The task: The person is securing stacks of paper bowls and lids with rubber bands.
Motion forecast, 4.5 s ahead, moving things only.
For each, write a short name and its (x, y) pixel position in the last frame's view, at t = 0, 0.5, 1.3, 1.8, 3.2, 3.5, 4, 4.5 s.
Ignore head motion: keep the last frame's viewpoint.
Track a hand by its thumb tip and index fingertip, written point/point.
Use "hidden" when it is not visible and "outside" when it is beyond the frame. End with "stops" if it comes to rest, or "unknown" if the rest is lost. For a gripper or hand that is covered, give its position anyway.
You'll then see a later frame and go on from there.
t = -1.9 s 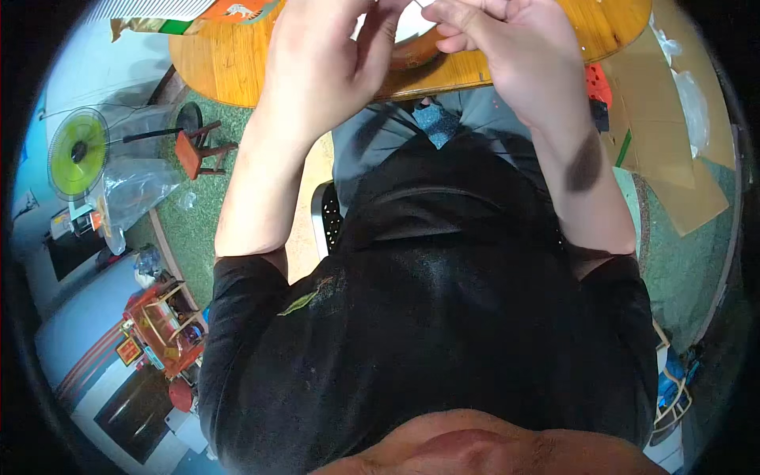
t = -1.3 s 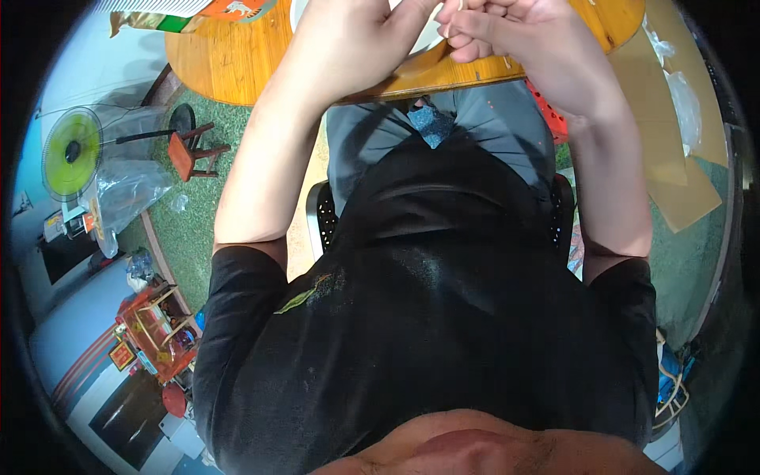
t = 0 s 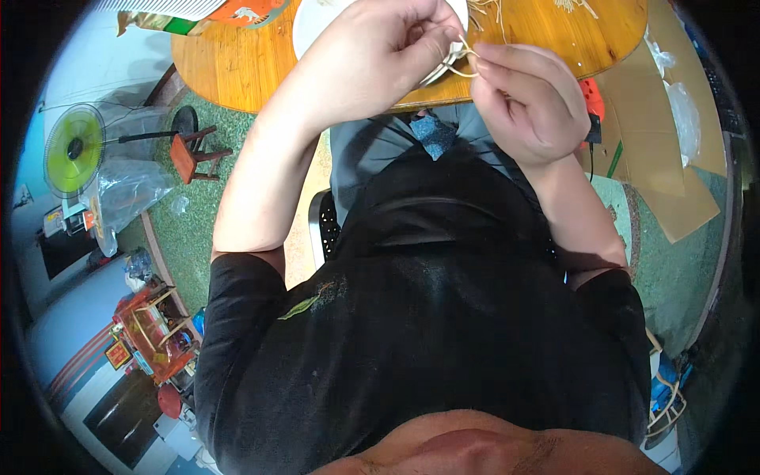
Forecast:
orange paper bucket with white interior: (374, 30) (397, 30) outside outside outside stops
orange paper bucket with white interior: hidden hidden hidden hidden hidden outside (357, 6) (357, 6)
beige twine string: (460, 57) (462, 74) outside (314, 0) (314, 0) hidden hidden hidden
beige twine string: hidden hidden hidden hidden hidden hidden (508, 64) (435, 80)
left hand: (458, 43)/(462, 50) (458, 147)/(457, 64) outside (196, 18)/(162, 24) unknown
right hand: (477, 63)/(484, 61) (489, 81)/(495, 67) unknown

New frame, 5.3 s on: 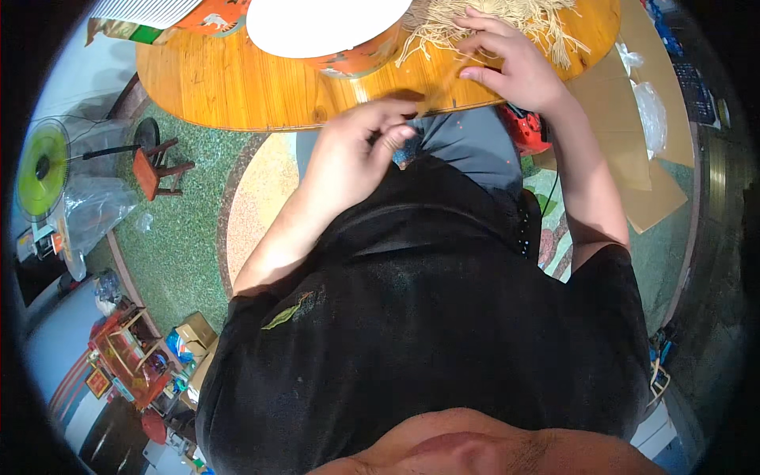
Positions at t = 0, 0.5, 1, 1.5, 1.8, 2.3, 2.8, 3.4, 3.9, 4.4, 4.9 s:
orange paper bucket with white interior: (335, 26) (335, 26) (335, 26) (335, 26) (335, 26) (335, 26) (335, 26) (340, 7) (347, 30) (364, 51) (352, 65)
beige twine string: (437, 90) (443, 71) (448, 54) (422, 56) (385, 124) (389, 118) (382, 129) (412, 72) (408, 61) (394, 58) (392, 51)
left hand: (409, 132)/(409, 113) (434, 59)/(435, 53) (413, 90)/(411, 83) (388, 119)/(383, 106) (384, 141)/(381, 123) (379, 139)/(382, 128) (375, 130)/(372, 136) (338, 57)/(342, 20) (369, 68)/(374, 41) (377, 44)/(391, 36) (376, 54)/(381, 50)
right hand: (473, 74)/(466, 41) (500, 49)/(502, 16) (484, 32)/outside (401, 129)/(394, 97) (397, 121)/(397, 114) (406, 114)/(408, 108) (393, 130)/(391, 122) (417, 79)/(422, 74) (400, 63)/(402, 58) (398, 62)/(401, 52) (395, 59)/(399, 53)

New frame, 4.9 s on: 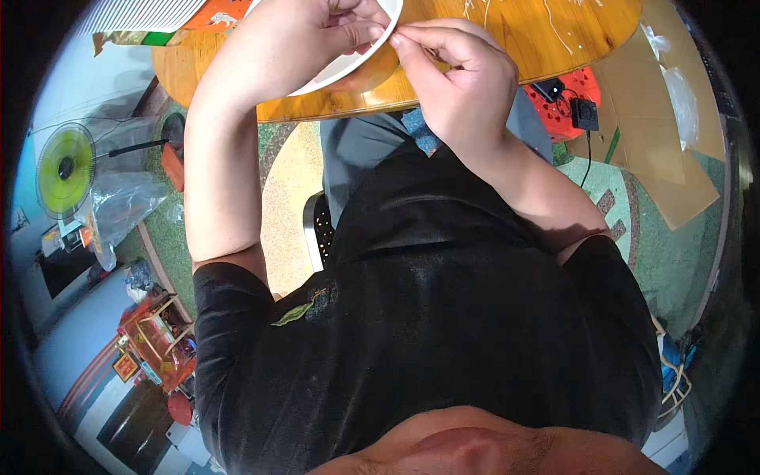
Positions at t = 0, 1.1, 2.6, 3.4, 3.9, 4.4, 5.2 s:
orange paper bucket with white interior: (356, 50) (351, 44) (362, 60) (364, 69) (333, 70) stops
beige twine string: (395, 32) (395, 73) (392, 26) (389, 38) (387, 45) (383, 50) (384, 58)
left hand: (379, 36)/(384, 31) (349, 37)/(359, 27) (378, 30)/(379, 32) (379, 30)/(382, 11) (390, 61)/(378, 49) (366, 46)/(361, 43) (380, 61)/(377, 51)
right hand: (401, 40)/(404, 33) (429, 74)/(427, 66) (402, 62)/(407, 57) (406, 39)/(405, 52) (417, 48)/(404, 62) (418, 46)/(420, 29) (416, 8)/(427, 5)

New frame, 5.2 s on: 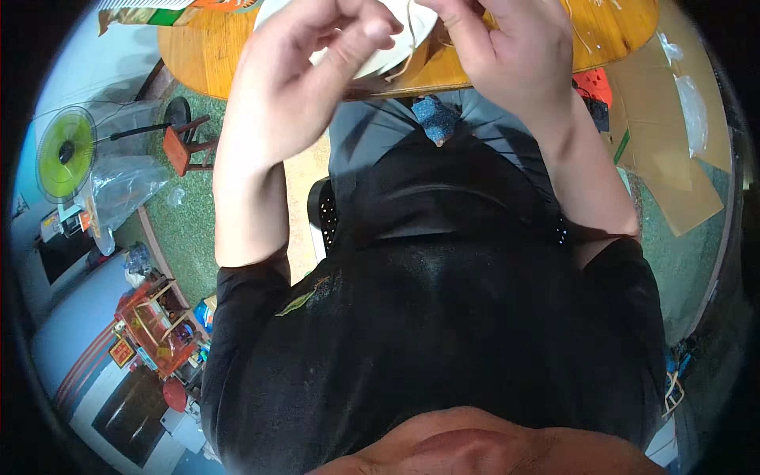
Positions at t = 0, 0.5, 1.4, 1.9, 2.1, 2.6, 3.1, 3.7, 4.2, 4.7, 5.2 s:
orange paper bucket with white interior: (380, 42) (393, 41) (392, 47) (394, 49) (394, 49) (394, 49) (394, 49) (394, 49) (396, 44) (395, 48) (393, 50)
beige twine string: (411, 33) (423, 41) (427, 14) (429, 18) (424, 19) (432, 26) (431, 21) (424, 26) (428, 16) stops
left hand: (405, 37)/(402, 26) (418, 18)/(419, 28) (418, 11)/outside (424, 17)/outside (412, 19)/(425, 5) (434, 26)/outside (427, 32)/(428, 26) (445, 29)/(449, 22) (402, 21)/(405, 8) (420, 17)/(429, 19) (415, 14)/outside
right hand: outside (440, 60)/(440, 52) (441, 34)/(435, 31) (440, 38)/(429, 31) (435, 34)/(424, 28) (435, 35)/(426, 33) (439, 33)/(434, 34) (435, 21)/(420, 33) (443, 17)/(436, 26) (447, 28)/(461, 24) (445, 24)/(461, 10)

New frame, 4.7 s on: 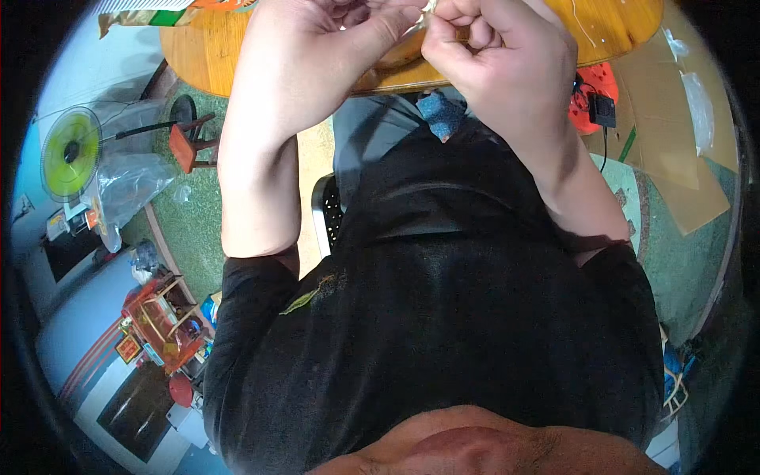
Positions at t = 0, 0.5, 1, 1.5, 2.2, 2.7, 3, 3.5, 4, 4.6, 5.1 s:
orange paper bucket with white interior: (394, 45) (393, 47) (394, 38) (395, 21) outside outside outside (283, 16) (287, 16) (279, 21) (279, 21)
beige twine string: (427, 12) (430, 12) (446, 8) (448, 25) (439, 45) (414, 82) (399, 90) (428, 55) outside outside (391, 20)
left hand: (418, 13)/(428, 15) (413, 10)/outside (410, 5)/(413, 9) (393, 6)/(385, 10) (411, 39)/(400, 34) (368, 71)/(361, 65) (316, 68)/(306, 61) (189, 77)/(164, 77) (267, 89)/(272, 72) (393, 72)/(360, 30) (385, 84)/(382, 69)
right hand: (446, 24)/(459, 19) (443, 20)/(458, 5) (463, 21)/(476, 15) (495, 46)/(485, 27) (457, 59)/(463, 57) (428, 137)/(426, 78) (454, 126)/(457, 125) (520, 76)/(519, 72) outside (506, 2)/(452, 3) (414, 93)/(406, 46)

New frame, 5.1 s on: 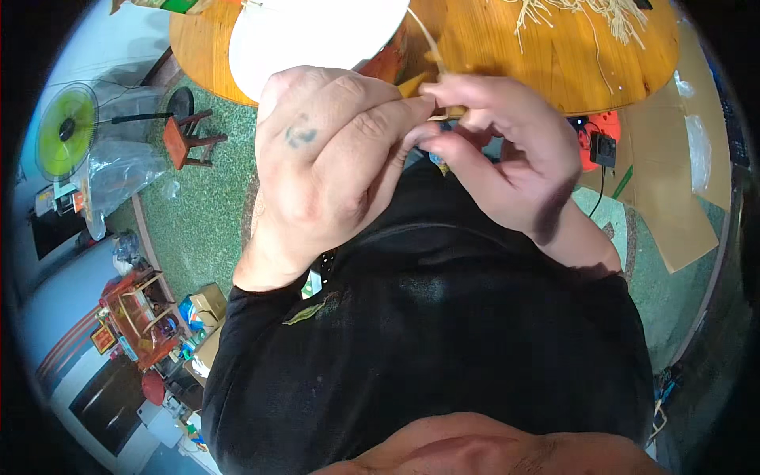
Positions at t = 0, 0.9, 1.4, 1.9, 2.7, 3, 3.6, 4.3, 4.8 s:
orange paper bucket with white interior: (321, 33) (357, 64) (358, 70) (377, 49) (369, 68) (380, 68) (380, 68) (380, 68) (384, 86)
beige twine string: (432, 50) (396, 55) (389, 55) (428, 36) (388, 42) (394, 31) (421, 40) (414, 52) (409, 54)
left hand: (414, 120)/(417, 106) (358, 49)/(363, 34) (374, 55)/(385, 43) (365, 54)/(370, 51) (379, 34)/(373, 37) (384, 39)/(379, 15) (428, 68)/(404, 51) (391, 61)/(389, 56) (370, 73)/(375, 81)
right hand: (442, 133)/(447, 84) (414, 64)/(425, 58) (404, 66)/(417, 57) (441, 24)/(457, 15) (397, 46)/(418, 27) (418, 36)/(449, 29) (436, 35)/(470, 25) (447, 60)/(475, 47) (456, 61)/(461, 46)

